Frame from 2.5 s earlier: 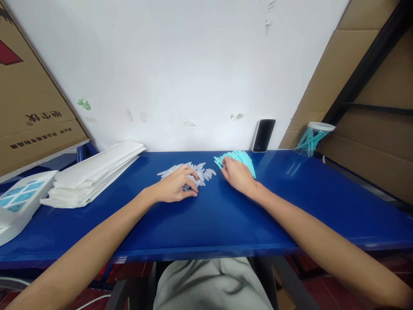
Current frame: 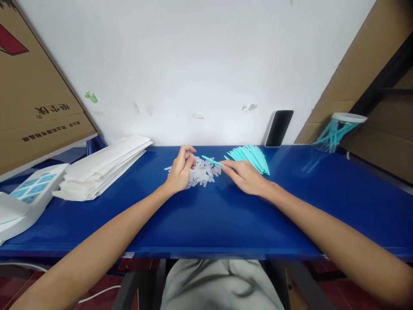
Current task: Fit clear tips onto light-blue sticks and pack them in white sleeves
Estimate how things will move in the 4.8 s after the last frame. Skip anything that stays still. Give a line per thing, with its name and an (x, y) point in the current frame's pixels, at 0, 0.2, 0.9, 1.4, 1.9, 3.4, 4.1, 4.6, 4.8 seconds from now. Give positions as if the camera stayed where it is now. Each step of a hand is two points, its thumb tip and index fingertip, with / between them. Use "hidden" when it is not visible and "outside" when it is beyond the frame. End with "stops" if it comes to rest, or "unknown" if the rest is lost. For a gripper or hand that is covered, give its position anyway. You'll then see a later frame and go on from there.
light-blue stick: (218, 164) (215, 165) (218, 171) (220, 173) (224, 166) hidden (226, 176) stops
clear plastic tip: (195, 158) (197, 158) (204, 168) (208, 171) (209, 165) hidden (219, 164) stops
left hand: (193, 156)/(194, 154) (194, 158)/(197, 155) (209, 177)/(212, 162) (211, 185)/(217, 168) (202, 169)/(205, 160) (211, 178)/(217, 170) (214, 184)/(220, 181) (212, 182)/(218, 180) (206, 179)/(218, 181)
right hand: (223, 167)/(214, 168) (222, 169)/(212, 169) (222, 173)/(220, 177) (223, 175)/(222, 179) (229, 168)/(225, 173) (218, 180)/(215, 173) (232, 170)/(237, 176) (232, 170)/(237, 177) (236, 170)/(239, 178)

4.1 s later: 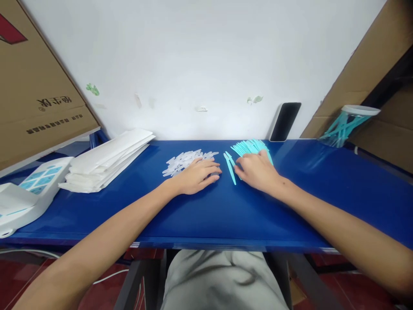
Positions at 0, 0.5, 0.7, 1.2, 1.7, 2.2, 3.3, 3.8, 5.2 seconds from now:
light-blue stick: (233, 164) (236, 163) (237, 163) (234, 152) (229, 150) (222, 157) (223, 159) (221, 156) (220, 161)
clear plastic tip: hidden hidden hidden hidden (209, 161) (202, 151) (206, 155) (203, 151) (205, 157)
left hand: (218, 177)/(223, 175) (215, 176)/(222, 174) (210, 173)/(221, 175) (220, 181)/(222, 179) (211, 161)/(208, 170) (198, 147)/(198, 155) (207, 157)/(207, 158) (198, 151)/(198, 159) (201, 154)/(200, 162)
right hand: (235, 164)/(240, 170) (236, 164)/(241, 171) (240, 164)/(242, 172) (238, 159)/(239, 163) (236, 156)/(237, 161) (232, 159)/(231, 163) (230, 162)/(226, 161) (230, 161)/(224, 161) (230, 163)/(227, 168)

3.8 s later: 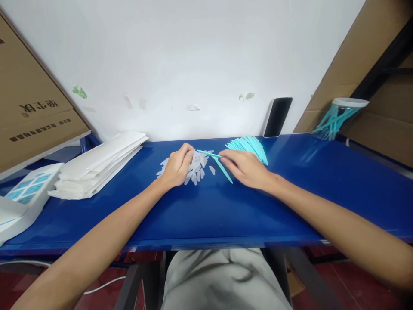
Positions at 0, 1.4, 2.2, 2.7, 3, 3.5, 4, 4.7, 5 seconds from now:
light-blue stick: (214, 155) (214, 160) (218, 163) (229, 163) (231, 168) stops
light-blue stick: hidden hidden hidden hidden hidden hidden hidden (254, 140) (235, 135)
clear plastic tip: (196, 151) (198, 157) (206, 162) (222, 154) stops
left hand: (191, 151)/(191, 159) (194, 154)/(194, 161) (206, 162)/(206, 165) (196, 158)/(195, 164) (210, 176)/(215, 173) (209, 177)/(215, 180) (210, 177)/(215, 181) (210, 179)/(218, 171) (211, 179)/(215, 179)
right hand: (223, 159)/(218, 159) (223, 161)/(221, 167) (225, 163)/(222, 169) (231, 167)/(228, 166) (234, 155)/(233, 157) (254, 148)/(258, 150) (256, 148)/(258, 149) (257, 141)/(256, 145) (245, 139)/(243, 142)

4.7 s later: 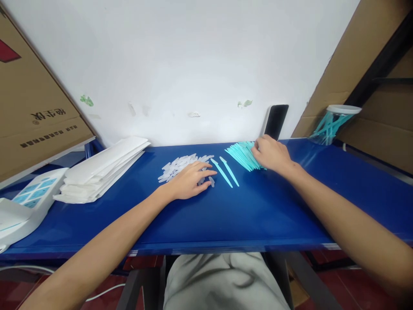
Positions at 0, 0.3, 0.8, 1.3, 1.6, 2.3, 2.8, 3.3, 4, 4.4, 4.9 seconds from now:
light-blue stick: (253, 146) (235, 141) (225, 156) (224, 159) (224, 157) (224, 158) (220, 164) (229, 155) (230, 167) (231, 172) (231, 172)
clear plastic tip: hidden hidden (210, 171) (207, 159) (208, 158) (210, 160) (209, 164) (216, 153) (219, 159) (223, 159) (223, 159)
left hand: (211, 183)/(218, 176) (211, 183)/(215, 183) (209, 173)/(207, 174) (205, 162)/(205, 160) (206, 162)/(206, 160) (207, 162)/(207, 163) (208, 165)/(209, 166) (209, 169)/(210, 149) (206, 177)/(207, 175) (206, 178)/(207, 177) (206, 176)/(206, 178)
right hand: (255, 146)/(256, 150) (244, 144)/(242, 148) (237, 154)/(236, 158) (235, 155)/(241, 164) (235, 155)/(237, 162) (233, 157)/(232, 162) (226, 165)/(224, 169) (235, 157)/(235, 162) (233, 167)/(225, 167) (244, 154)/(244, 154) (257, 152)/(259, 157)

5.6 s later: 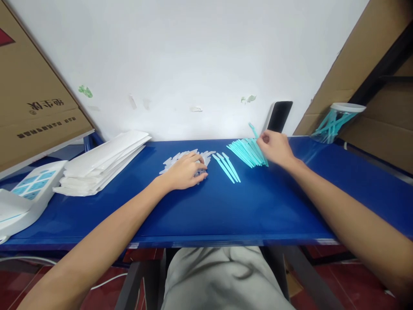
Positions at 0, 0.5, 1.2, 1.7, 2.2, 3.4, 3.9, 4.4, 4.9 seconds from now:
light-blue stick: (257, 138) (220, 156) (224, 157) (222, 156) (223, 156) (224, 159) (231, 159) (234, 167) (234, 167)
clear plastic tip: hidden hidden (207, 156) (204, 154) (210, 155) (211, 158) (220, 154) (221, 157) (221, 157)
left hand: (208, 175)/(207, 173) (207, 178)/(207, 173) (207, 158)/(205, 163) (200, 150)/(202, 155) (203, 157)/(210, 154) (205, 158)/(206, 155) (197, 166)/(196, 170) (206, 180)/(197, 176) (202, 175)/(199, 177)
right hand: (260, 140)/(258, 144) (230, 161)/(230, 163) (230, 157)/(229, 160) (231, 156)/(231, 161) (229, 157)/(228, 160) (228, 159)/(228, 161) (238, 160)/(229, 161) (246, 149)/(246, 147) (251, 148)/(252, 150)

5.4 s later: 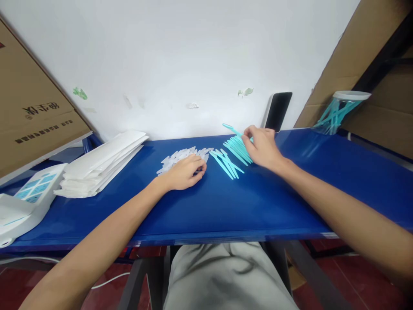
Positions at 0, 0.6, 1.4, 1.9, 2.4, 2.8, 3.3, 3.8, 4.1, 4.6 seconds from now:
light-blue stick: (238, 134) (222, 148) (222, 153) (222, 159) (227, 152) (229, 154) (230, 159) (229, 157) (228, 158) (230, 160)
clear plastic tip: hidden (194, 151) (206, 152) (211, 159) (214, 148) (217, 150) (218, 149) (218, 148) (214, 152) (221, 151)
left hand: (203, 172)/(203, 175) (191, 153)/(195, 153) (205, 155)/(201, 154) (211, 162)/(209, 160) (205, 166)/(203, 164) (208, 174)/(198, 177) (209, 174)/(197, 180) (214, 179)/(197, 184) (214, 178)/(196, 185) (221, 178)/(221, 165)
right hand: (244, 136)/(243, 139) (232, 149)/(227, 149) (228, 154)/(227, 155) (224, 162)/(223, 162) (236, 154)/(228, 151) (232, 156)/(224, 151) (236, 157)/(232, 161) (235, 161)/(230, 163) (239, 162)/(228, 156) (237, 170)/(236, 163)

